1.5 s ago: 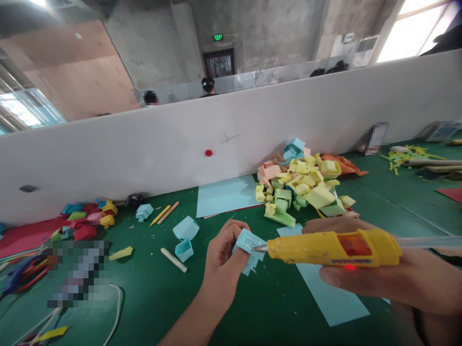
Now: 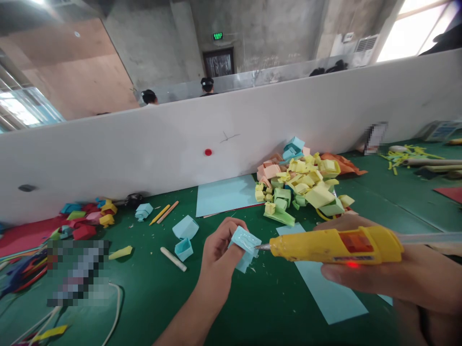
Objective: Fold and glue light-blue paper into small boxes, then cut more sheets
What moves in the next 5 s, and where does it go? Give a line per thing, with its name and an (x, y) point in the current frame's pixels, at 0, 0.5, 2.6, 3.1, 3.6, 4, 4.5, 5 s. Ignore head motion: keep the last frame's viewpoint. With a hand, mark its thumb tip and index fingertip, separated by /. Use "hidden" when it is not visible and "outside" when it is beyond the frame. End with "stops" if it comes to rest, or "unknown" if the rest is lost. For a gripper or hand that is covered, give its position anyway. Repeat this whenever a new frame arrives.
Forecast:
yellow hot glue gun: (335, 246) (335, 249) hidden (337, 243) (336, 241) (343, 243) stops
light-blue accordion-folded paper strip: (245, 246) (245, 245) (253, 247) (254, 247) (254, 246) (258, 250) stops
left hand: (247, 237)/(248, 245) (245, 236)/(248, 242) (253, 238)/(248, 252) (255, 237)/(250, 252) (255, 239)/(250, 254) (260, 242)/(256, 256) (261, 242)/(261, 253) (259, 241)/(258, 251)

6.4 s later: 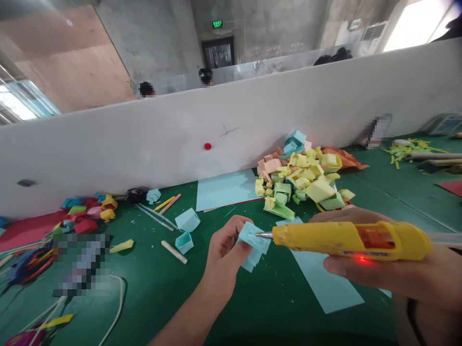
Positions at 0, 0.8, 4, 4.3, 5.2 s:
yellow hot glue gun: (349, 239) (344, 238) hidden (325, 246) (309, 262)
light-blue accordion-folded paper strip: (254, 243) (258, 246) (240, 244) (234, 240) (247, 270)
left hand: (256, 234)/(253, 245) (262, 237)/(259, 247) (241, 237)/(241, 244) (234, 233)/(236, 239) (250, 263)/(247, 275)

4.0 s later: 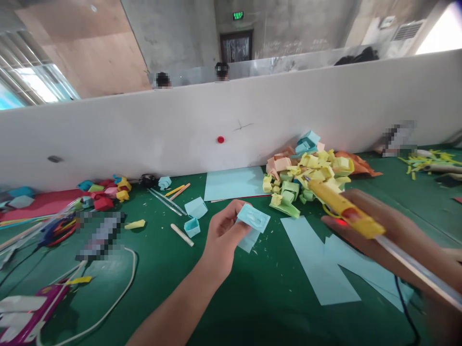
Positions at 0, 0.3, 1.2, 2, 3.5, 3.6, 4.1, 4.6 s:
yellow hot glue gun: hidden (328, 242) (313, 254) stops
light-blue accordion-folded paper strip: (251, 224) (245, 220) (253, 250) (277, 244) (253, 251) (252, 251) (251, 254) (257, 252)
small light-blue open paper box: (192, 228) (192, 228) (192, 228) (192, 228) (247, 255) stops
left hand: (252, 218)/(251, 224) (247, 213)/(247, 220) (257, 243)/(252, 255) (240, 239)/(243, 240) (251, 263)/(249, 238) (251, 264)/(249, 237) (252, 264)/(249, 244) (251, 263)/(247, 240)

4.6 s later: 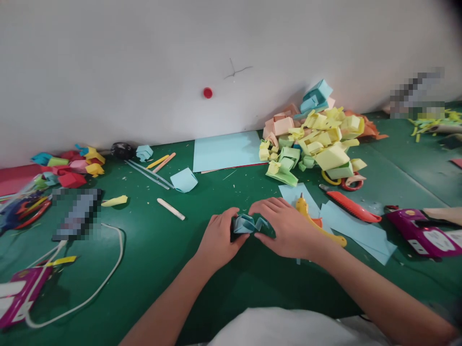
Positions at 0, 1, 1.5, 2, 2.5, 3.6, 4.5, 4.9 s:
small light-blue open paper box: (240, 224) (242, 220) (241, 219) (239, 214) (236, 212) (228, 213) (237, 221) (240, 223)
left hand: (243, 234)/(239, 212) (237, 229)/(242, 225) (240, 231)/(237, 230) (239, 224)/(235, 221) (241, 223)/(232, 220) (234, 217)/(234, 205) (231, 241)/(239, 210) (235, 234)/(242, 216)
right hand: (259, 232)/(251, 216) (269, 233)/(248, 219) (267, 234)/(247, 217) (261, 226)/(247, 206) (256, 223)/(243, 200) (262, 224)/(249, 210) (271, 230)/(246, 236) (274, 229)/(252, 234)

